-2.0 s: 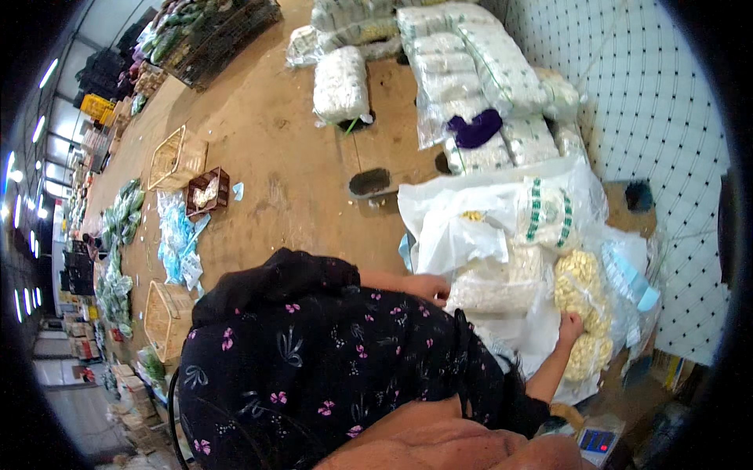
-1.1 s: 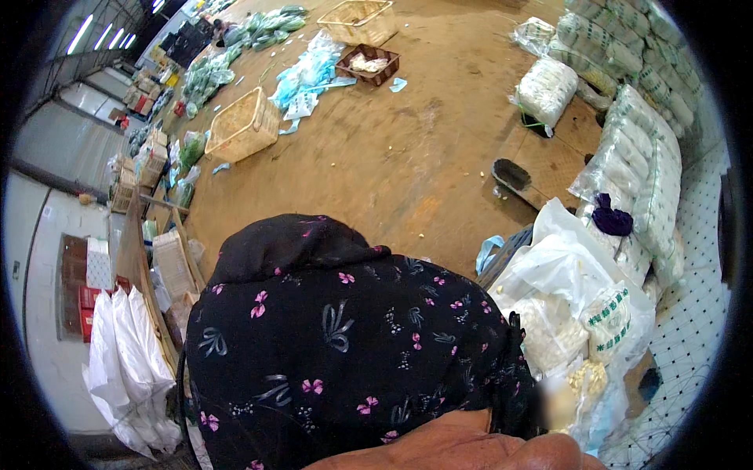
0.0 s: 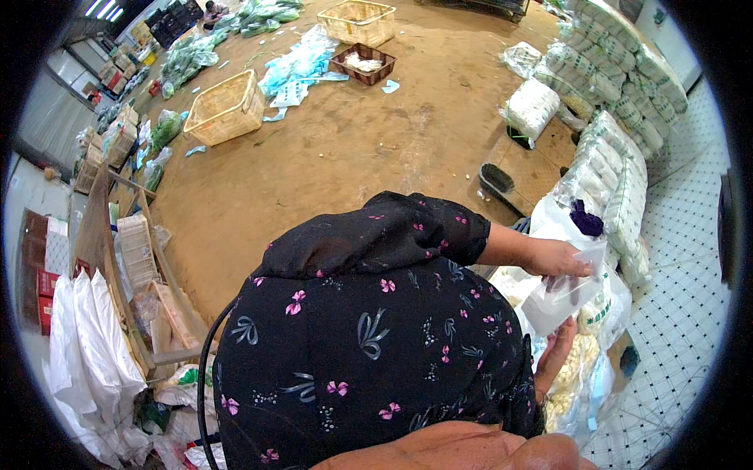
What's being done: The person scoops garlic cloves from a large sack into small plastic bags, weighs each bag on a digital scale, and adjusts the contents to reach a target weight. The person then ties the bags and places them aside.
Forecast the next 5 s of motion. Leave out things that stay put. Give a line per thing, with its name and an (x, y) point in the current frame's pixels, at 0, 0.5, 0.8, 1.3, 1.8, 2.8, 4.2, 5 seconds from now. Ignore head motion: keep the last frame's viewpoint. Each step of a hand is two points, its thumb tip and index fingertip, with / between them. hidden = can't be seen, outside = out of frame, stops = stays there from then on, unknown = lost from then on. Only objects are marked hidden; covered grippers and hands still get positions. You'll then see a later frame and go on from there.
small clear plastic bag: (562, 288) (571, 294) (550, 274) (510, 184) (463, 163) (514, 206) (527, 199) (518, 190)
left hand: (588, 273)/(579, 285) (551, 277)/(559, 275) (535, 252)/(548, 248) (483, 161)/(491, 170) (458, 121)/(467, 136) (515, 161)/(522, 169) (509, 182)/(512, 190) (523, 155)/(516, 167)
right hand: (564, 327)/(565, 317) (573, 342)/(577, 325) (569, 338)/(571, 310) (539, 239)/(542, 226) (496, 220)/(499, 213) (508, 259)/(518, 253) (518, 218)/(525, 216) (515, 230)/(562, 222)

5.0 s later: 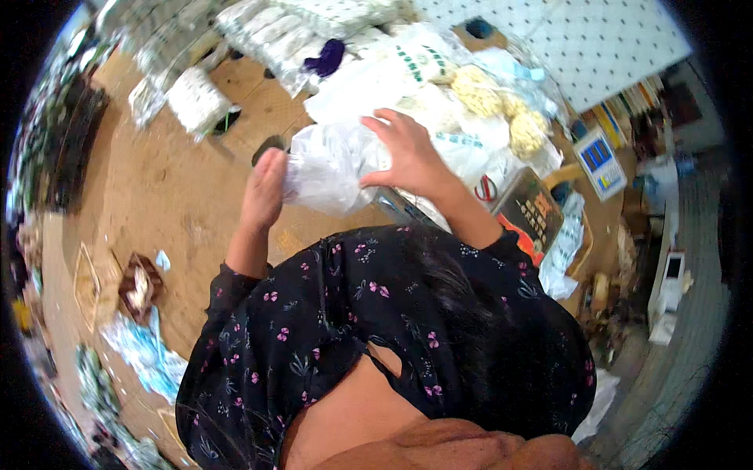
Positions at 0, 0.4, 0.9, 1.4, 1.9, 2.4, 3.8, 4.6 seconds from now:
small clear plastic bag: (329, 167) (423, 181) (516, 206) (528, 229) (542, 224) (529, 222) (528, 229) (533, 206)
white garlic bag with green print: (461, 155) (461, 155) (461, 155) (461, 155) (461, 155) (461, 155) (463, 156) (479, 158)
left hand: (284, 150)/(296, 161) (428, 157)/(418, 155) (504, 182)/(489, 166) (527, 204)/(523, 189) (542, 219)/(546, 203) (515, 214)/(515, 210) (439, 170)/(442, 158) (454, 147)/(454, 144)
right hand: (375, 175)/(377, 114) (441, 177)/(441, 145) (552, 204)/(555, 189) (551, 232)/(557, 225) (533, 227)/(539, 216) (540, 253)/(544, 247) (470, 189)/(479, 177) (538, 201)/(542, 204)

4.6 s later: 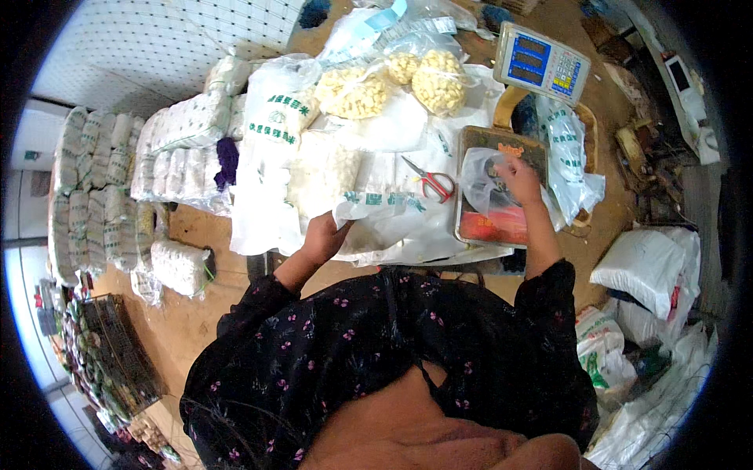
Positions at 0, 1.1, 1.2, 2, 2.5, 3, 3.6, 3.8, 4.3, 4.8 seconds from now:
small clear plastic bag: (492, 188) (510, 201) (521, 183) stops
white garlic bag with green print: (381, 219) (492, 221) (477, 227) (474, 236) (491, 219) (495, 218) (491, 216) (497, 211) (498, 214) (490, 211)
left hand: (353, 221)/(352, 213) (441, 209)/(436, 207) (427, 213)/(423, 214) (485, 210)/(478, 210) (472, 199)/(471, 183) (471, 187)/(461, 172) (470, 181)/(457, 166) (481, 174)/(473, 158) (481, 175)/(472, 161) (466, 175)/(463, 163)
right hand: (497, 168)/(505, 161) (527, 246)/(509, 208) (490, 261)/(486, 221) (479, 218)/(459, 213) (516, 206)/(490, 203) (516, 218)/(493, 214) (516, 210)/(494, 206) (523, 207)/(501, 201) (524, 212)/(504, 206) (515, 212)/(495, 206)

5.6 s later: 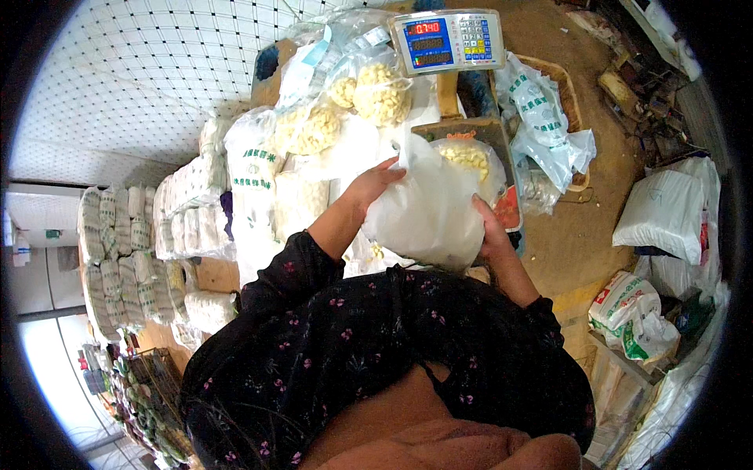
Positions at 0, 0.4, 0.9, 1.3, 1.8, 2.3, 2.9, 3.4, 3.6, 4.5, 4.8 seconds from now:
small clear plastic bag: (475, 164) (475, 164) (475, 164) (475, 164) (475, 164) (451, 172) (471, 174) stops
white garlic bag with green print: (426, 209) (426, 216) (426, 214) (427, 214) (459, 228) (469, 222) (427, 218) (426, 219) (422, 209) (409, 219) (407, 221)
left hand: (407, 171)/(408, 160) (406, 176)/(407, 165) (407, 176)/(404, 167) (415, 187)/(415, 175) (446, 205)/(460, 191) (426, 169)/(424, 162) (412, 166)/(429, 166) (423, 185)/(432, 177) (407, 177)/(414, 174) (395, 172)/(402, 168) (391, 172)/(399, 169)
right hand: (474, 196)/(452, 196) (478, 197)/(453, 198) (474, 197)/(455, 196) (467, 203)/(454, 200) (483, 224)/(471, 223) (484, 219)/(471, 220) (453, 198)/(442, 199) (459, 198)/(454, 194) (460, 200)/(449, 199) (447, 208)/(439, 205) (446, 209)/(436, 207)

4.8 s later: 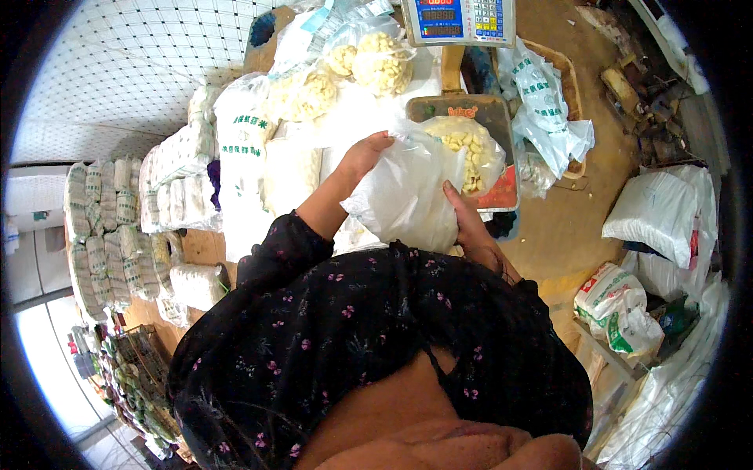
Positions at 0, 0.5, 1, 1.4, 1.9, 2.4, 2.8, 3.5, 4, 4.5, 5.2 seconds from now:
white garlic bag with green print: (405, 193) (406, 191) (410, 193) (403, 201) (398, 198) (403, 195) (409, 193) (375, 177) (332, 175) (306, 182) (301, 189)
left hand: (391, 141)/(399, 139) (392, 140)/(404, 141) (400, 140)/(412, 140) (396, 144)/(406, 143) (390, 148)/(400, 145) (394, 149)/(404, 144) (396, 144)/(407, 142) (332, 173)/(351, 149) (277, 175)/(285, 162) (277, 204)/(275, 196) (425, 160)/(414, 159)
right hand: (446, 184)/(435, 181) (445, 190)/(437, 184) (449, 193)/(446, 182) (441, 200)/(447, 190) (435, 199)/(439, 187) (435, 199)/(438, 185) (440, 199)/(449, 182) (418, 214)/(428, 184) (374, 171)/(380, 159) (361, 193)/(360, 177) (498, 174)/(512, 152)

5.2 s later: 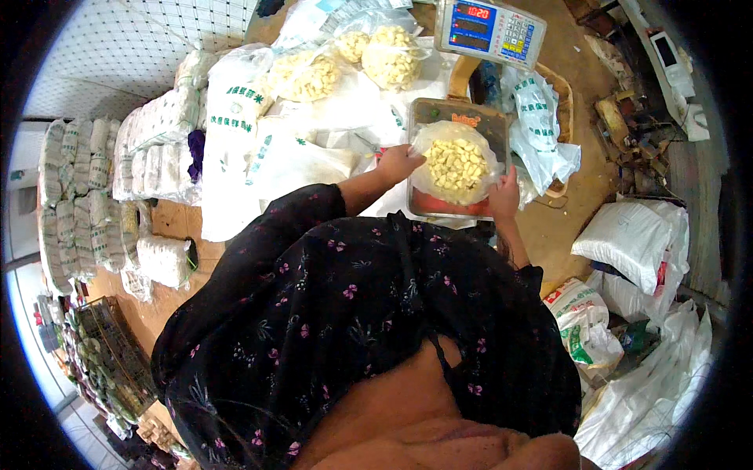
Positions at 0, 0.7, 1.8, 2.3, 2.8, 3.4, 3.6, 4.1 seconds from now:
small clear plastic bag: (454, 164) (472, 147) (460, 175) (461, 176) (454, 174) (454, 178) (451, 174) (442, 172)
left hand: (427, 160)/(414, 157) (458, 117)/(448, 116) (464, 141)/(469, 139) (472, 165)/(471, 158) (471, 161)/(475, 156) (461, 154)/(458, 146) (446, 163)/(437, 163) (412, 163)/(415, 173)
right hand: (491, 183)/(508, 165) (535, 158)/(541, 157) (499, 159)/(502, 151) (449, 142)/(446, 135) (475, 139)/(474, 140) (478, 141)/(472, 135) (482, 141)/(484, 141) (487, 151)/(487, 155)

